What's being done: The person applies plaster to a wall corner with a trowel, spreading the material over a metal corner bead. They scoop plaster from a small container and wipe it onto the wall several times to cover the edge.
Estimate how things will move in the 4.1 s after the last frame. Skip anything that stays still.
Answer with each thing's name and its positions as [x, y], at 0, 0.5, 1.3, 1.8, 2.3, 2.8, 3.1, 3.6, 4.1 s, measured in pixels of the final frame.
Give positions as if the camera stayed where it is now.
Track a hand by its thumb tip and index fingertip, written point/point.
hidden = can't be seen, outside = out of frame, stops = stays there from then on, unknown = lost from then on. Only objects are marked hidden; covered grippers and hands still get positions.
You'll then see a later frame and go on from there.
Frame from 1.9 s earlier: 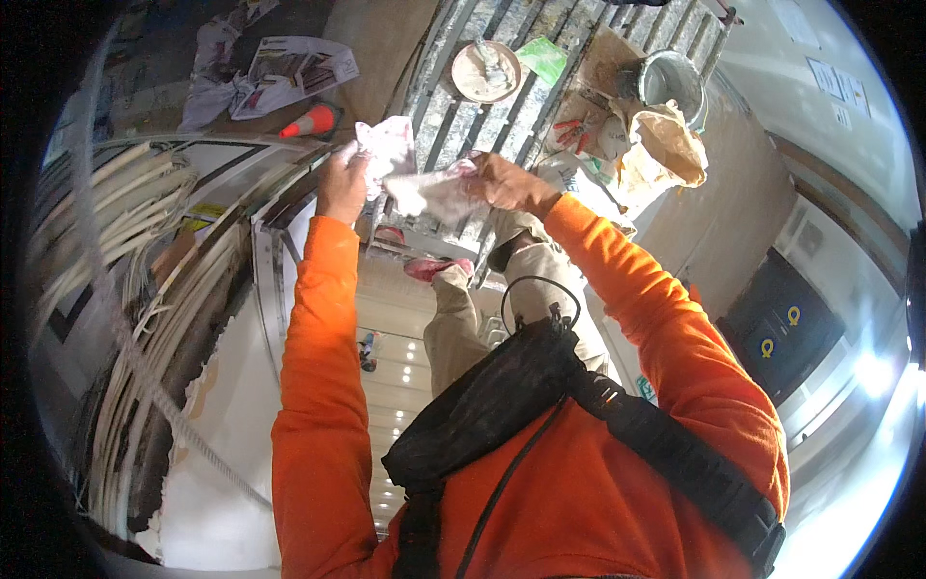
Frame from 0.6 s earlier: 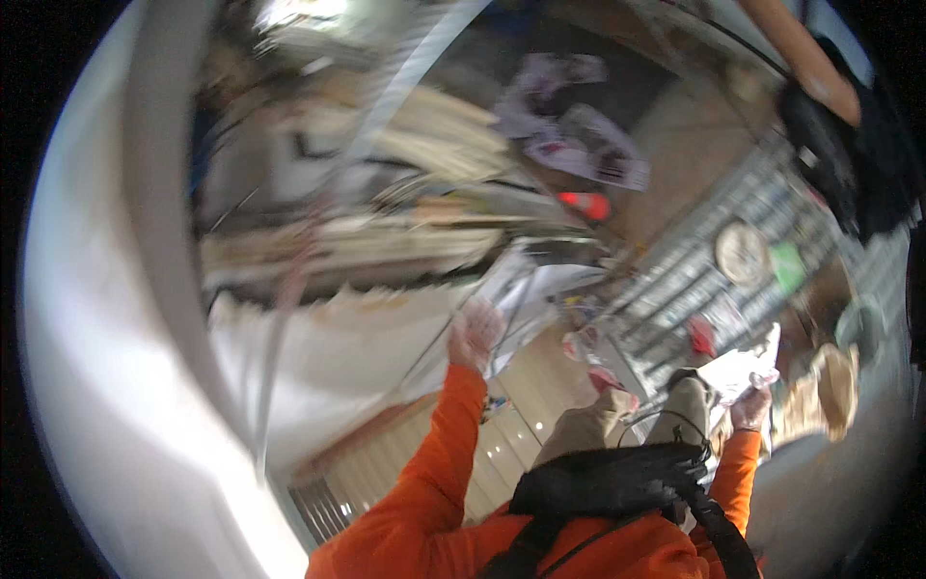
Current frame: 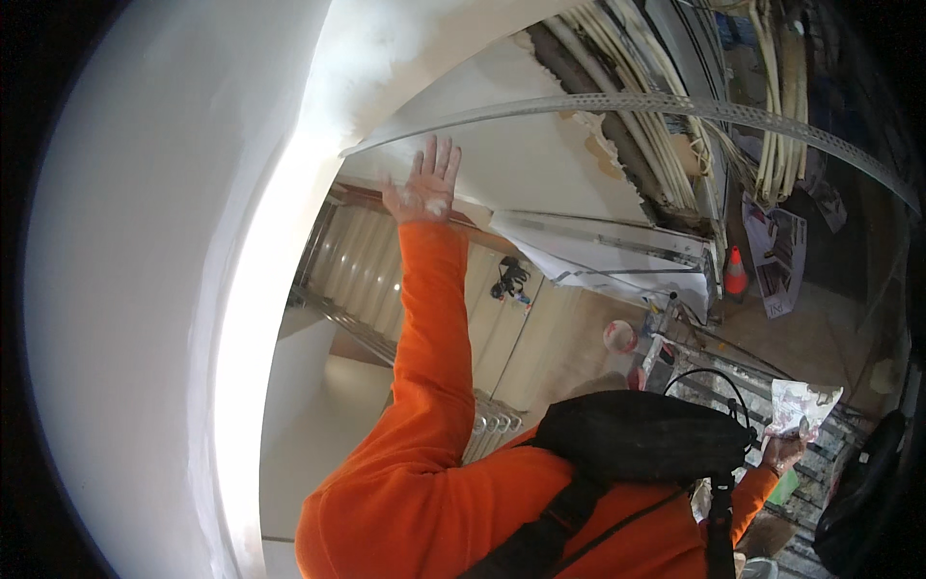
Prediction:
wide plaster-covered red scraper: [803, 407] [812, 405] [809, 405] [809, 406] [803, 402] [806, 398] [804, 394] [791, 394] [807, 339]
perforated metal corner bead: [651, 103] [633, 100] [632, 105] [625, 111] [617, 73] [555, 49] [488, 52] [549, 12] outside
left hand: [383, 166]/[423, 150] [373, 155]/[403, 143] [396, 138]/[409, 132] [383, 135]/[397, 133] [365, 124]/[381, 123] [365, 128]/[375, 121] [358, 127]/[369, 120] [388, 122]/[389, 121] [370, 118]/[382, 106]
right hand: [806, 430]/[807, 416] [809, 424]/[811, 411] [808, 427]/[811, 410] [809, 430]/[811, 412] [800, 424]/[807, 408] [803, 423]/[811, 406] [803, 415]/[806, 401] [795, 422]/[800, 408] [809, 369]/[815, 344]

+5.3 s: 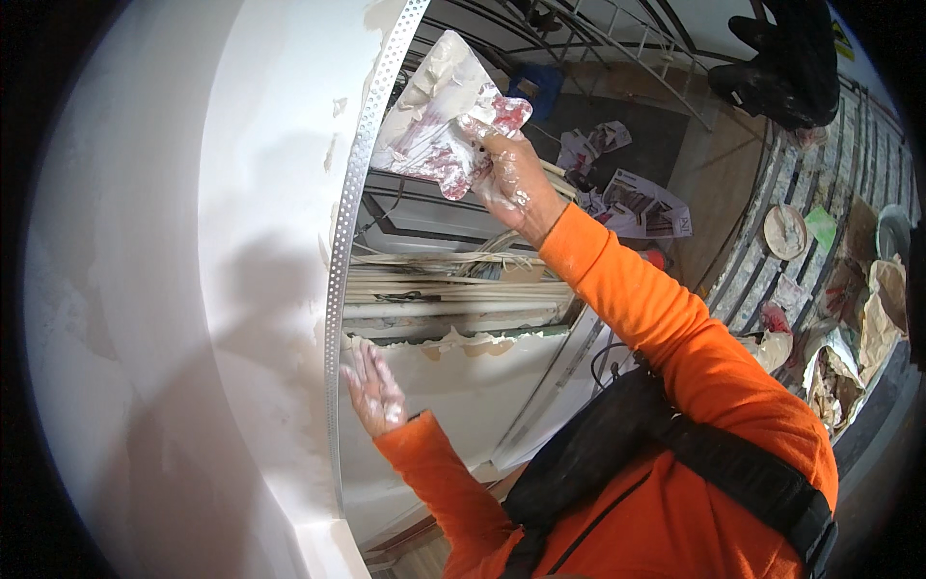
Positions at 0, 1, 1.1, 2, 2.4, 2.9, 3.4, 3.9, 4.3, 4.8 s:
wide plaster-covered red scraper: [446, 119] [536, 60] [547, 74] [539, 117] [591, 64] outside outside [346, 109] [332, 166] [319, 40]
perforated metal corner bead: [347, 217] [343, 217] [343, 258] [342, 266] [405, 33] [387, 59] [371, 113] [345, 211] stops
left hand: [343, 376]/[355, 351] [322, 318]/[337, 305] [341, 360]/[361, 343] [342, 420]/[327, 411] [389, 427]/[362, 416] [331, 408]/[336, 387] [342, 429]/[339, 418] [336, 418]/[332, 407] stops
right hand: [471, 129]/[458, 113] [573, 56]/[562, 37] [581, 73]/[576, 53] [583, 121]/[565, 109] [609, 71]/[600, 58] outside outside [381, 133]/[383, 120] [353, 179]/[361, 176] [353, 53]/[352, 38]

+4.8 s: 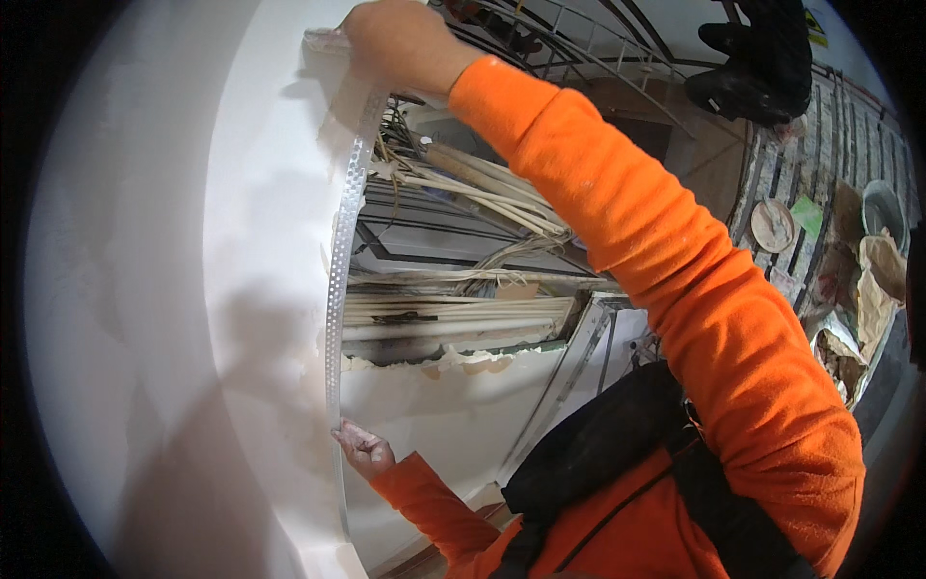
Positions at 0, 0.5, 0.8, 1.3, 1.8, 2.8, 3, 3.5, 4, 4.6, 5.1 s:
wide plaster-covered red scraper: [330, 43] [410, 167] [421, 128] [345, 116] [323, 192] [417, 34] [342, 144] [463, 105] [433, 82] [372, 226] [385, 160]
left hand: [335, 436]/[335, 423] [332, 436]/[333, 420] [334, 433]/[335, 419] [335, 432]/[337, 417] [332, 423]/[335, 409] [335, 421]/[338, 406] [332, 416]/[335, 401] [325, 423]/[330, 411] [327, 438]/[333, 436] [323, 439]/[346, 443] [323, 439]/[350, 451]
right hand: [362, 57]/[361, 44] [426, 167]/[420, 169] [432, 127]/[425, 125] [356, 107]/[365, 93] [347, 213]/[348, 212] outside [354, 128]/[356, 117] [470, 112]/[463, 112] [437, 64]/[432, 53] [386, 250]/[377, 224] [401, 209]/[397, 183]

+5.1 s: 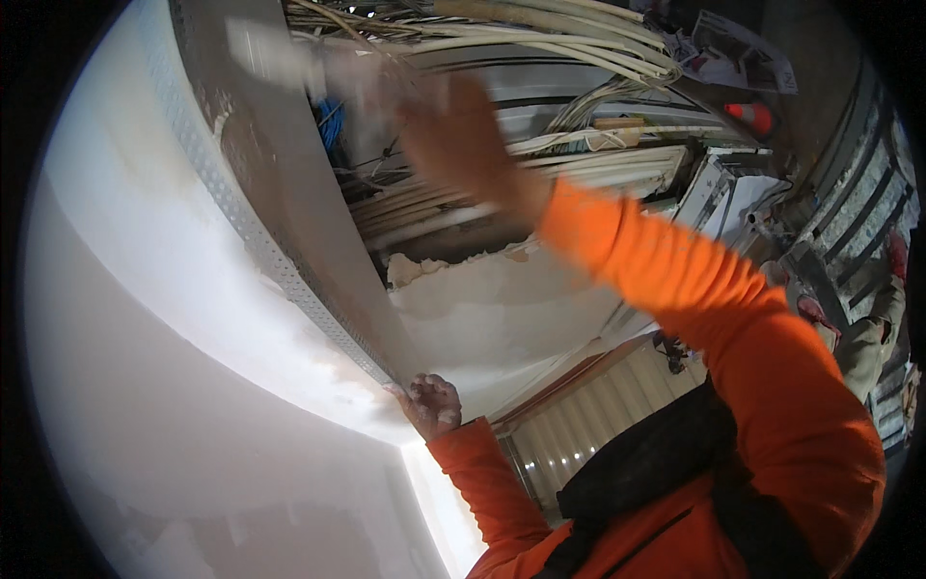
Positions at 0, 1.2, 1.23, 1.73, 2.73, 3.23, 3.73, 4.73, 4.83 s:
wide plaster-covered red scraper: [311, 65] [345, 260] [355, 277] [367, 264] [409, 367] [413, 356] [398, 318] [450, 360] [403, 370]
left hand: [385, 388]/[414, 398] [397, 386]/[411, 378] [398, 384]/[412, 377] [402, 388]/[406, 380] [483, 446]/[483, 441] [424, 415]/[439, 408] [418, 409]/[427, 401] stops
right hand: [376, 126]/[352, 87] [385, 266]/[349, 253] [393, 281]/[358, 269] [401, 272]/[374, 267] [426, 387]/[405, 371] [432, 373]/[411, 353] [409, 338]/[395, 320] [469, 369]/[431, 364] [432, 372]/[388, 377]

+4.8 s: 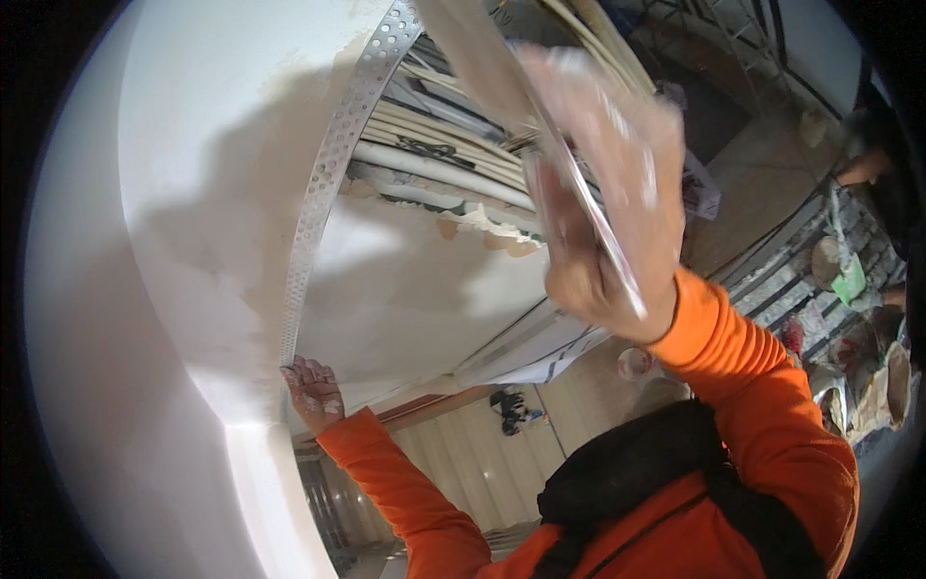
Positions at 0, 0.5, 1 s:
wide plaster-covered red scraper: [521, 123] [371, 280] [499, 26]
left hand: [283, 372]/[292, 362] [291, 364]/[298, 345] [312, 363]/[302, 341]
right hand: [540, 170]/[518, 96] [411, 298]/[392, 257] [514, 74]/[476, 16]

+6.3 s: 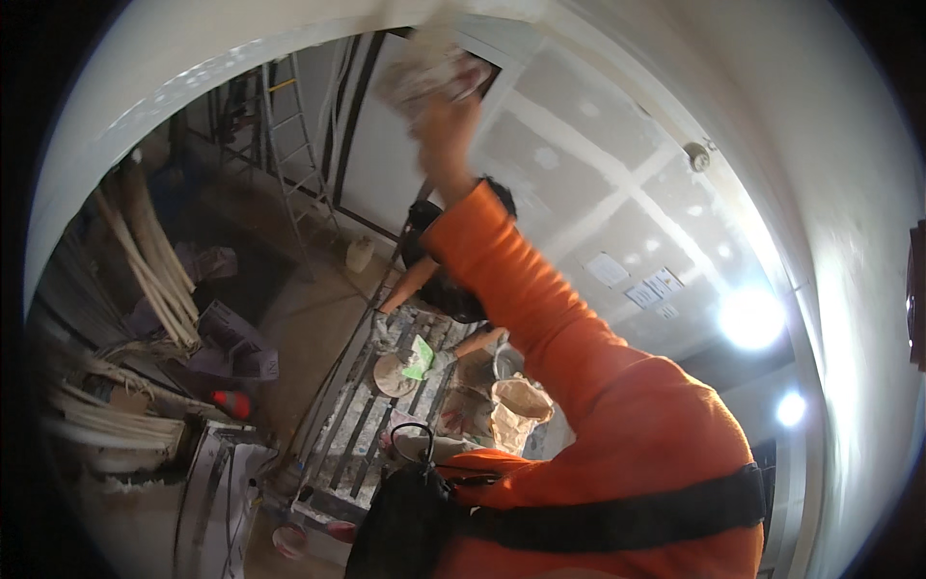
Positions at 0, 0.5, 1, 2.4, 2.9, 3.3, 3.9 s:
wide plaster-covered red scraper: [431, 75] [127, 278] [151, 144] hidden hidden hidden hidden
right hand: [422, 91]/[421, 78] [161, 327]/[130, 279] [180, 241]/[165, 172] [299, 467]/[296, 469] [300, 461]/[296, 462] [315, 438]/[306, 439] [316, 438]/[309, 441]

